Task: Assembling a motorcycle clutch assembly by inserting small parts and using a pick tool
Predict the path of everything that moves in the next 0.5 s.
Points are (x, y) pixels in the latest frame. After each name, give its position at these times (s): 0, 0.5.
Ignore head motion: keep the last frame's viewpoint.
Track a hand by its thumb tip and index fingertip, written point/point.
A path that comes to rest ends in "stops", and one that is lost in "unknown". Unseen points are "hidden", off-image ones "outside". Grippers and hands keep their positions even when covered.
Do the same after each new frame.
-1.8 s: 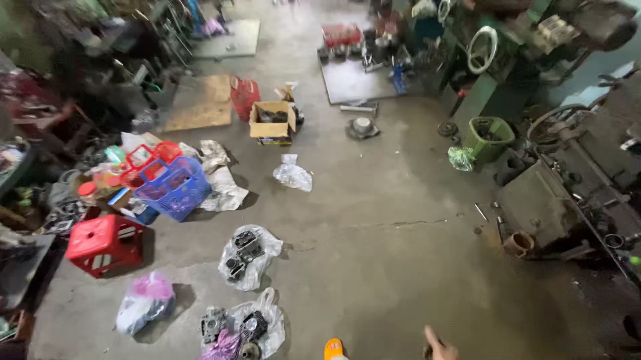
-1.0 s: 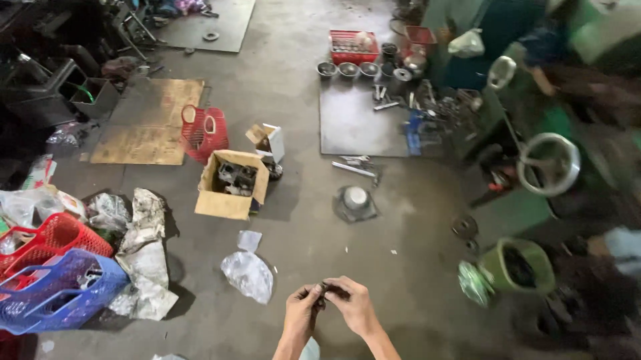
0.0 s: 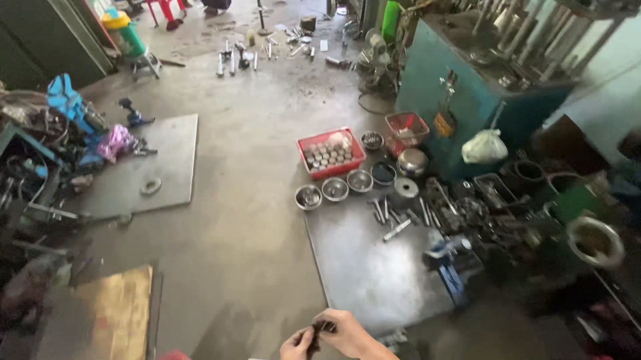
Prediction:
small dark metal part: (320, 327) (251, 193)
left hand: (309, 330)/(315, 331) (250, 208)/(255, 210)
right hand: (320, 336)/(315, 327) (245, 178)/(241, 174)

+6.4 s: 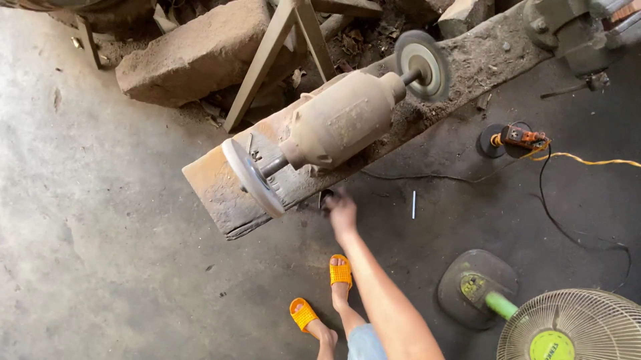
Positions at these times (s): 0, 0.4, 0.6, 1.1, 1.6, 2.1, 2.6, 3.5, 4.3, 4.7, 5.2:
small dark metal part: hidden hidden hidden (302, 237) (297, 231) (294, 224) (296, 214) (294, 214) (294, 215) (293, 226) (296, 220)
right hand: (327, 199)/(338, 191) (348, 203)/(359, 192) (327, 267)/(320, 258) (304, 239)/(304, 233) (301, 234)/(301, 230) (292, 227)/(296, 224) (294, 213)/(298, 210) (290, 216)/(293, 213) (289, 217)/(291, 214) (293, 233)/(291, 224) (294, 221)/(297, 217)

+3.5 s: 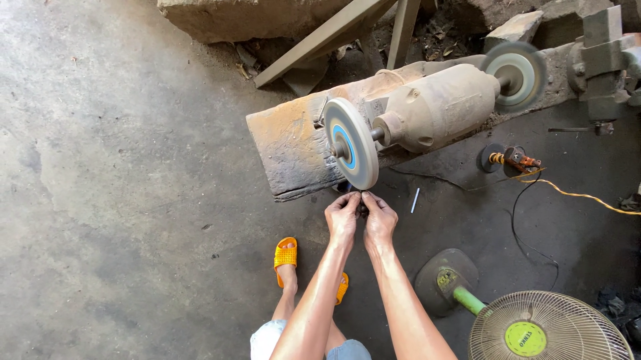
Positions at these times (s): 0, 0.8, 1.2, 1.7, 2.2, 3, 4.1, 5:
small dark metal part: (361, 196) (360, 196) (357, 207) (360, 202) (361, 195) (354, 213) (363, 207) (362, 196)
left hand: (360, 195)/(359, 194) (357, 196)/(357, 196) (355, 208)/(353, 205) (357, 201)/(357, 199) (360, 195)/(358, 194) (348, 209)/(349, 208) (360, 208)/(361, 205) (359, 194)/(357, 193)
right hand: (357, 197)/(359, 194) (357, 198)/(358, 195) (359, 214)/(358, 205) (362, 203)/(363, 199) (362, 194)/(364, 192) (360, 218)/(357, 209) (364, 212)/(366, 205) (363, 192)/(366, 191)

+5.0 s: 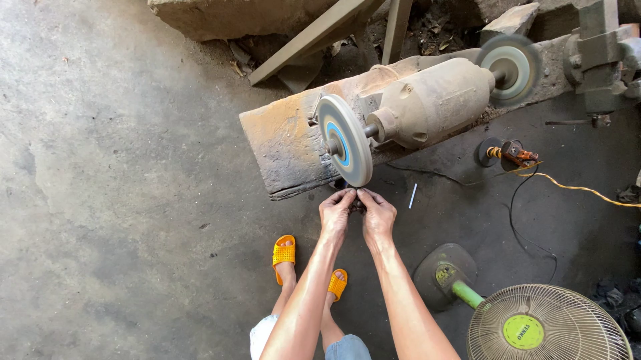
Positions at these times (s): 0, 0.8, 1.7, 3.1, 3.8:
small dark metal part: (357, 193) (357, 192) (345, 203) (357, 192) (356, 193)
left hand: (354, 191)/(352, 190) (353, 191)/(351, 190) (343, 204)/(343, 198) (357, 192)/(354, 189) (356, 191)/(353, 189)
right hand: (357, 189)/(361, 188) (358, 189)/(361, 188) (347, 207)/(347, 204) (357, 189)/(360, 188) (354, 190)/(358, 189)

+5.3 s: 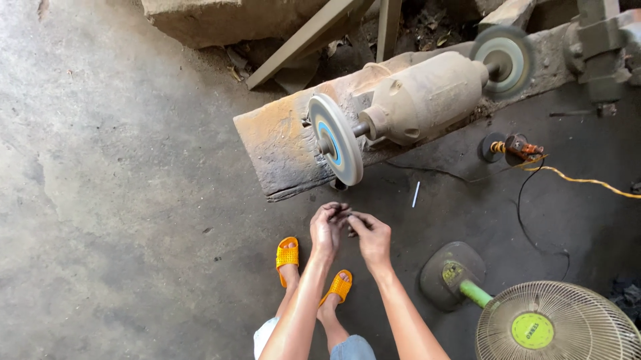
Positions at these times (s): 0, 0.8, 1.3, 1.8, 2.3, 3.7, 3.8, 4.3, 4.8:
small dark metal part: (347, 213) (350, 194) (352, 189) stops
left hand: (332, 208)/(337, 205) (350, 195)/(349, 192) (350, 189)/(349, 187) (351, 188)/(350, 187) (348, 189)/(347, 188) (351, 189)/(349, 187) stops
right hand: (350, 219)/(349, 216) (352, 192)/(354, 192) (352, 188)/(355, 186) stops

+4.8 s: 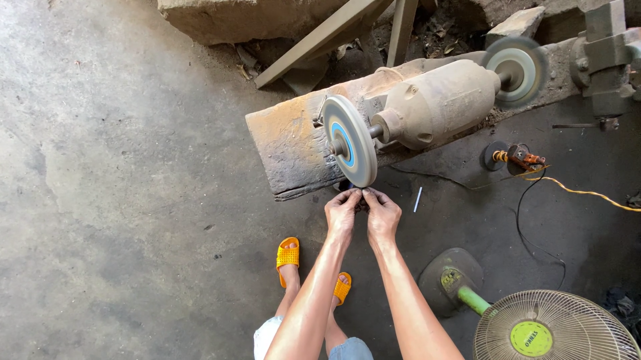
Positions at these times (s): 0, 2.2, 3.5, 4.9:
small dark metal part: (362, 192) hidden outside outside
left hand: (361, 191)/(358, 190) (264, 248)/(267, 238) outside outside
right hand: (363, 190)/(365, 189) (361, 233)/(359, 241) outside outside

